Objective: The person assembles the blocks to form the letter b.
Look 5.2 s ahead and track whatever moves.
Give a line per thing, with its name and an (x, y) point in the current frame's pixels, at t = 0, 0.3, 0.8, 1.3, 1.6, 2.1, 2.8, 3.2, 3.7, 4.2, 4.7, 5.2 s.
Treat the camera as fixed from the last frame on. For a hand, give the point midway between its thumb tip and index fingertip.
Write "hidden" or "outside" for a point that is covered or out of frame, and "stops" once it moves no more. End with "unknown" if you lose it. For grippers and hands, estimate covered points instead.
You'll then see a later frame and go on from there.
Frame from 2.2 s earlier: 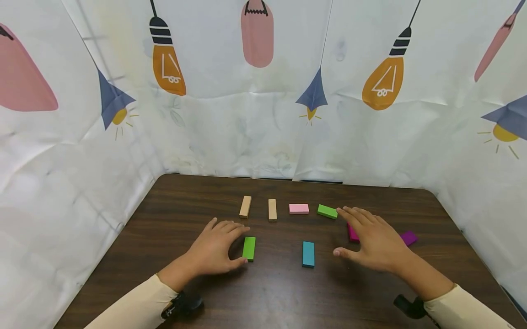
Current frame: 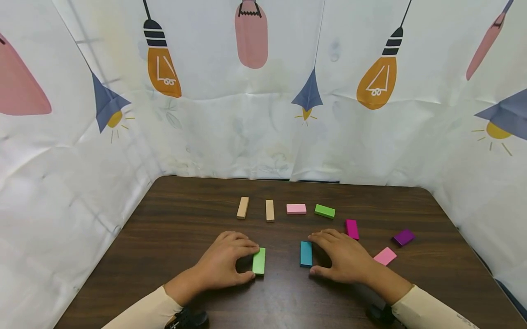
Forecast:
green block: (259, 261) (266, 271) (273, 290) stops
blue block: (306, 254) (306, 254) (306, 254) (306, 254) (306, 253) (304, 251) (290, 253) (283, 257) (277, 259) (274, 263) stops
left hand: (248, 265) (256, 276) (263, 294) (263, 299) stops
right hand: (302, 257) (302, 257) (301, 258) (300, 260) (300, 259) (298, 256) (285, 258) (277, 262) (270, 265) (268, 268) stops

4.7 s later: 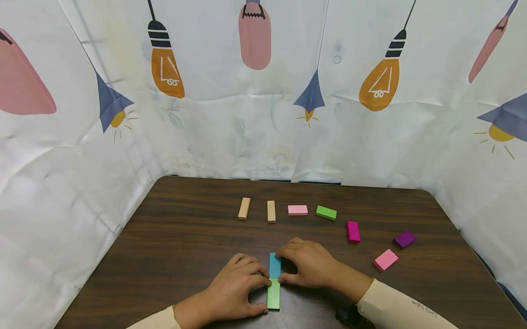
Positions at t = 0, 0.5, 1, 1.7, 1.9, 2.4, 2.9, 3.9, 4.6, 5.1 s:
right hand: (269, 271) (269, 272) (269, 272) (271, 262) (271, 264) (271, 268) (271, 266) (270, 216) (267, 212) (263, 213)

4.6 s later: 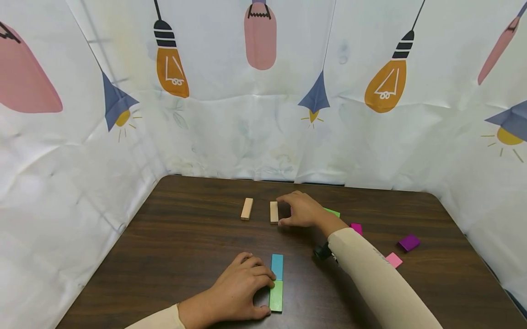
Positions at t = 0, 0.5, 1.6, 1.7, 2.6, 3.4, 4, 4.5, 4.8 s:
natural wooden block: (274, 212) (274, 212) (278, 219) (279, 221) (279, 237) (278, 241) stops
right hand: (270, 212) (267, 214) (271, 222) (272, 224) (272, 242) (273, 246) (273, 246) (269, 231) (264, 221)

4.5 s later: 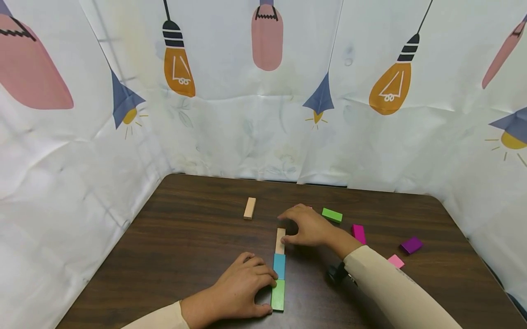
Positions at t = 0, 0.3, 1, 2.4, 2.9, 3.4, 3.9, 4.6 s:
natural wooden block: (249, 208) (249, 208) (249, 208) (249, 208) (249, 208) (260, 202) (271, 205) (282, 215)
right hand: (272, 231) (267, 220) (256, 207) (240, 208) (240, 210) (250, 205) (263, 209) (275, 218)

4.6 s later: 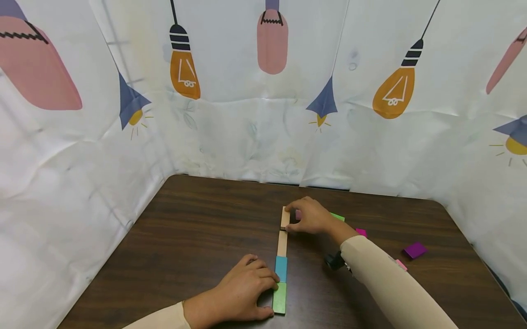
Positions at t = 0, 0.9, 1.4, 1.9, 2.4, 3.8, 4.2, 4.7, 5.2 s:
right hand: (278, 220) (276, 223) (276, 224) (277, 225) (287, 218) (299, 216) (299, 216) (299, 217) (300, 222)

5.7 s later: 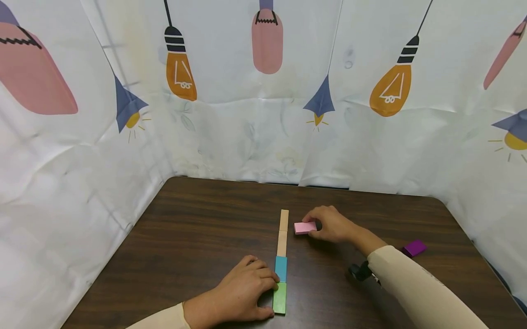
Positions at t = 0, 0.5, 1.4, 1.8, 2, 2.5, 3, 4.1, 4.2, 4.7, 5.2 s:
light pink block: (306, 228) (303, 236) (299, 245) stops
right hand: (299, 230) (297, 238) (293, 248) (293, 250) (292, 250) (293, 247) (309, 230) (328, 218) stops

